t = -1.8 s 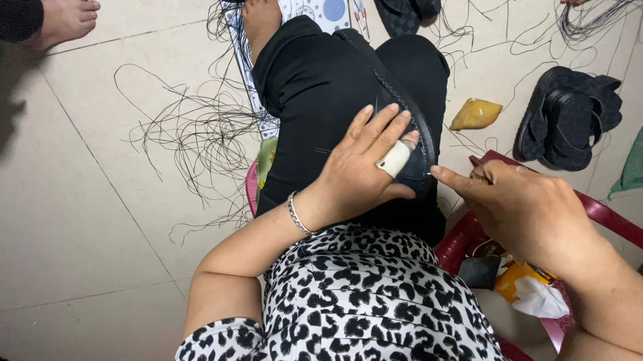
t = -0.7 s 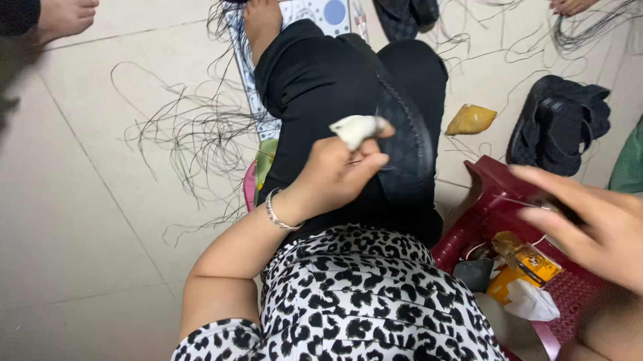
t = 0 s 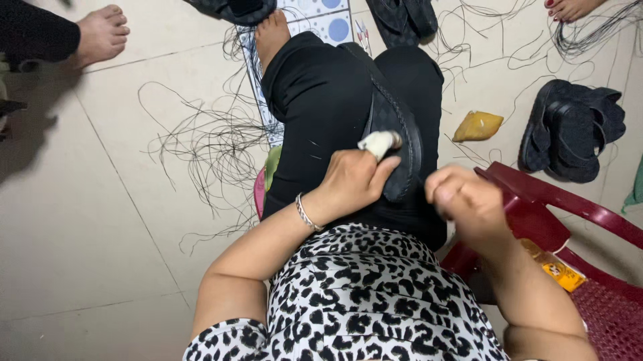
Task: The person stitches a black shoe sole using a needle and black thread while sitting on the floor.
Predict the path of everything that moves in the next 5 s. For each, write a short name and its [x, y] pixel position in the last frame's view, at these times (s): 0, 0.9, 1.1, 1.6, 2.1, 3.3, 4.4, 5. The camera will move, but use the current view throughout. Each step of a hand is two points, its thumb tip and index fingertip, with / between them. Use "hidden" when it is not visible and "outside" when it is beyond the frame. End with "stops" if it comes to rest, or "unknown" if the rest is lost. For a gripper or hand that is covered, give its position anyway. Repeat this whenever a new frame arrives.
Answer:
black flip-flop sandal: [392, 122] [395, 132] [395, 132] [393, 128] [392, 131] [391, 128] [389, 130] [394, 136]
metal stitching needle (awl): hidden hidden hidden [495, 193] [425, 178] [423, 175] [414, 195] [468, 207]
black stitching thread: [407, 176] [466, 149] [289, 131] [438, 186] [347, 163] [397, 176] [402, 194] [387, 186]
left hand: [400, 166]/[388, 157] [352, 175]/[377, 163] [256, 97]/[292, 86] [414, 195]/[411, 169] [300, 129]/[285, 99] [398, 200]/[388, 204] [403, 204]/[392, 199] [373, 174]/[369, 151]
right hand: [437, 193]/[434, 213] [501, 148]/[512, 127] [435, 200]/[423, 198] [464, 185]/[457, 179] [469, 193]/[429, 173] [433, 183]/[433, 165] [424, 203]/[423, 198] [436, 204]/[433, 206]

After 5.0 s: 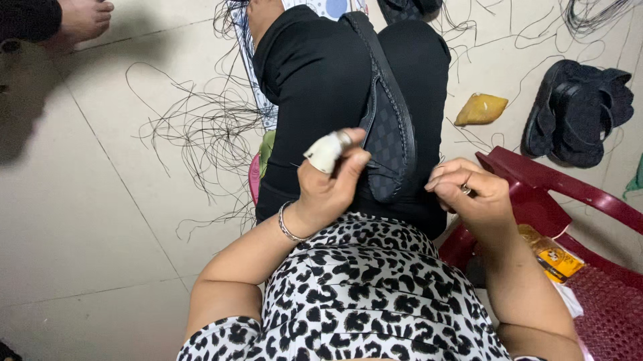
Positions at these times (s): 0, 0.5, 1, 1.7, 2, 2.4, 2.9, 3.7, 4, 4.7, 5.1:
metal stitching needle (awl): [466, 190] [468, 202] [462, 188] [449, 195] [432, 200] [423, 205] [433, 206] hidden hidden [424, 171] [419, 173]
black stitching thread: [382, 167] [417, 191] [418, 193] [421, 184] [390, 184] [399, 185] [370, 165] [362, 155] [327, 145] [338, 166] [327, 163]
left hand: [366, 154]/[362, 129] [374, 158]/[382, 136] [383, 185]/[378, 189] [384, 205]/[357, 209] [395, 199]/[381, 187] [391, 225]/[368, 227] [381, 221]/[351, 230] [330, 96]/[349, 75] [248, 62]/[275, 63] [203, 107]/[187, 105] [404, 193]/[399, 124]
right hand: [433, 186]/[430, 188] [445, 203]/[447, 233] [435, 191]/[420, 179] [419, 192]/[411, 179] [400, 196]/[392, 184] [392, 195]/[385, 184] [401, 195]/[394, 184] [412, 197]/[410, 191] [443, 146]/[439, 173] [455, 185]/[432, 165] [463, 198]/[427, 168]

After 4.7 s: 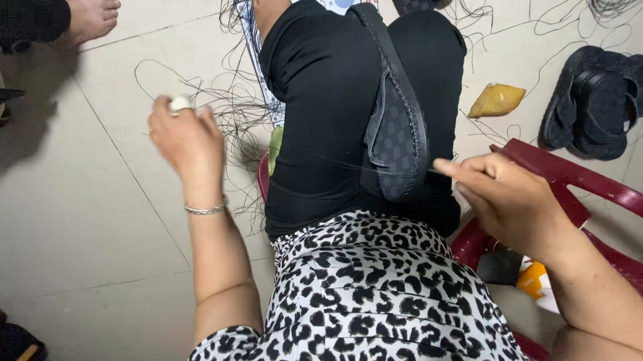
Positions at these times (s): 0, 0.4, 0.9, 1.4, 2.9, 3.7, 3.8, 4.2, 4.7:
black flip-flop sandal: [395, 105] [403, 100] [402, 93] [396, 107] [395, 125] [397, 101] [390, 104] [371, 90] [371, 90]
metal stitching needle (awl): [436, 171] [431, 172] [421, 169] [422, 170] hidden [484, 171] [478, 189] [486, 119] [476, 124]
black stitching thread: [347, 163] [336, 162] [317, 160] [402, 165] hidden [412, 167] [416, 178] [353, 170] [309, 165]
left hand: [211, 107]/[196, 105] [415, 194]/[410, 124] [418, 191]/[417, 122] [401, 178]/[406, 175] [368, 197]/[366, 196] [410, 159]/[407, 130] [422, 199]/[428, 164] [197, 121]/[205, 124] [259, 120]/[273, 126]
right hand: [468, 186]/[444, 165] [476, 198]/[439, 168] [432, 176]/[435, 166] [436, 181]/[436, 163] [586, 102]/[609, 85] [454, 156]/[442, 180] [439, 176]/[431, 191] [481, 126]/[486, 114] [483, 124]/[480, 123]

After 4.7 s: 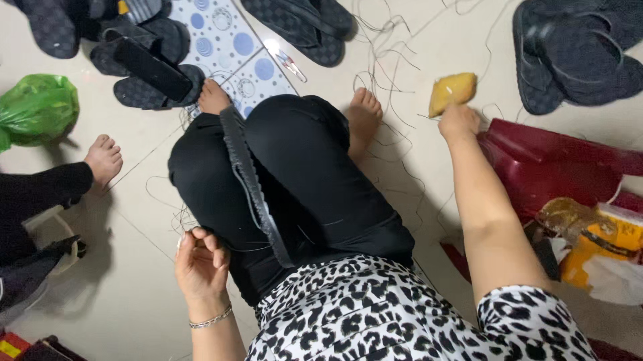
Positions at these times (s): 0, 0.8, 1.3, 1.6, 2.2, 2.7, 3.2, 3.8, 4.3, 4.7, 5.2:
black flip-flop sandal: [252, 188] [269, 183] [276, 165] [277, 162] [281, 176] [251, 192] [236, 198] [223, 215] stops
metal stitching needle (awl): [416, 142] [312, 219] [323, 218] [321, 216] [318, 217] [379, 229] hidden hidden hidden hidden [307, 221]
black stitching thread: [251, 249] [238, 241] [229, 236] [237, 240] [253, 249] [315, 235] [300, 233] [346, 210] [151, 239] [271, 250] [282, 217]
left hand: [189, 235]/[201, 235] [287, 255]/[259, 200] [315, 243]/[278, 197] [323, 236]/[284, 193] [251, 306]/[250, 302] [240, 239]/[246, 224] [261, 238]/[256, 255] [269, 266]/[251, 279] [100, 245]/[112, 230] [259, 232]/[240, 200] [177, 217]/[168, 217]
right hand: [451, 122]/[450, 119] [335, 227]/[307, 215] [359, 226]/[321, 214] [348, 228]/[323, 209] [332, 225]/[335, 213] [375, 245]/[354, 207] [342, 236]/[344, 244] [531, 49]/[534, 47] [323, 243]/[313, 249] [291, 222]/[331, 248] [339, 220]/[300, 220]

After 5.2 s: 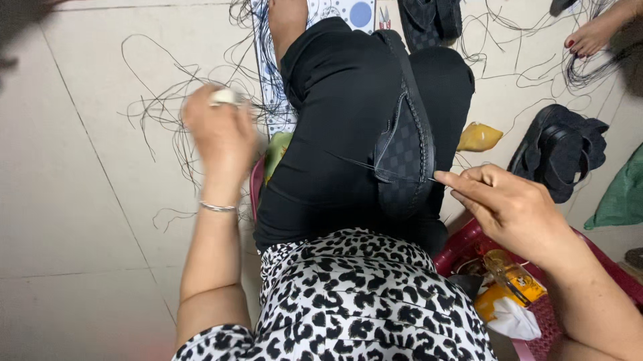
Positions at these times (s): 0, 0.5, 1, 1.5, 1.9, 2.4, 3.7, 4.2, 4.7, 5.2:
black flip-flop sandal: [405, 125] [409, 114] [408, 111] [408, 126] [412, 125] [416, 127] [412, 124] [405, 125] [408, 141] [401, 127]
metal stitching needle (awl): [434, 179] [437, 181] [420, 176] [425, 175] [423, 176] [488, 188] [500, 189] [566, 201] [642, 214] [412, 188]
black stitching thread: [362, 164] [323, 152] [323, 152] [397, 178] [405, 176] [452, 181] [460, 181] [484, 208] [381, 164] [408, 173]
left hand: [246, 102]/[232, 96] [423, 209]/[425, 143] [426, 202]/[423, 139] [402, 197]/[385, 202] [402, 176]/[409, 173] [404, 170]/[411, 140] [397, 167]/[404, 120] [425, 202]/[424, 138] [249, 106]/[236, 91] [392, 197]/[350, 202]
right hand: [468, 192]/[440, 175] [480, 202]/[444, 175] [431, 184]/[443, 179] [435, 186]/[444, 178] [433, 186]/[441, 177] [496, 206]/[486, 182] [534, 230]/[496, 180] [524, 227]/[513, 239] [568, 207]/[584, 184] [421, 202]/[414, 182]

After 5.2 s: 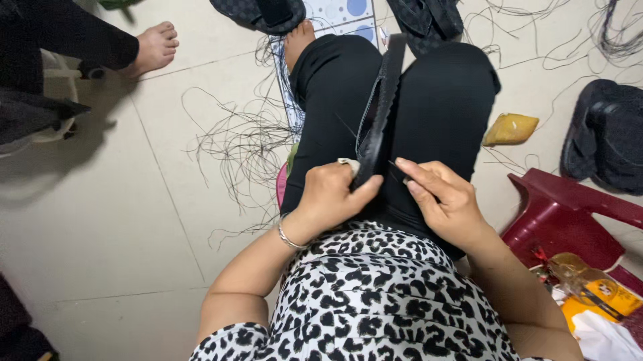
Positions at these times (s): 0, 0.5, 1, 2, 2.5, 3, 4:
black flip-flop sandal: [379, 115] [380, 116] [382, 123] [393, 124] [391, 128] [390, 126] [387, 119]
metal stitching needle (awl): [399, 169] [379, 173] [385, 179] [408, 175] [406, 178] [405, 176] [446, 148]
black stitching thread: [347, 127] [347, 127] [356, 143] [370, 168] [380, 175] [371, 178] [408, 168]
left hand: [382, 181]/[347, 192] [378, 191]/[342, 201] [387, 196]/[355, 207] [383, 190]/[376, 156] [376, 178]/[372, 172] [360, 197]/[366, 180] [395, 181]/[371, 119]
right hand: [410, 183]/[399, 163] [395, 183]/[376, 168] [387, 182]/[386, 171] [409, 182]/[407, 165] [409, 183]/[405, 165] [410, 184]/[404, 168] [434, 166]/[419, 169]

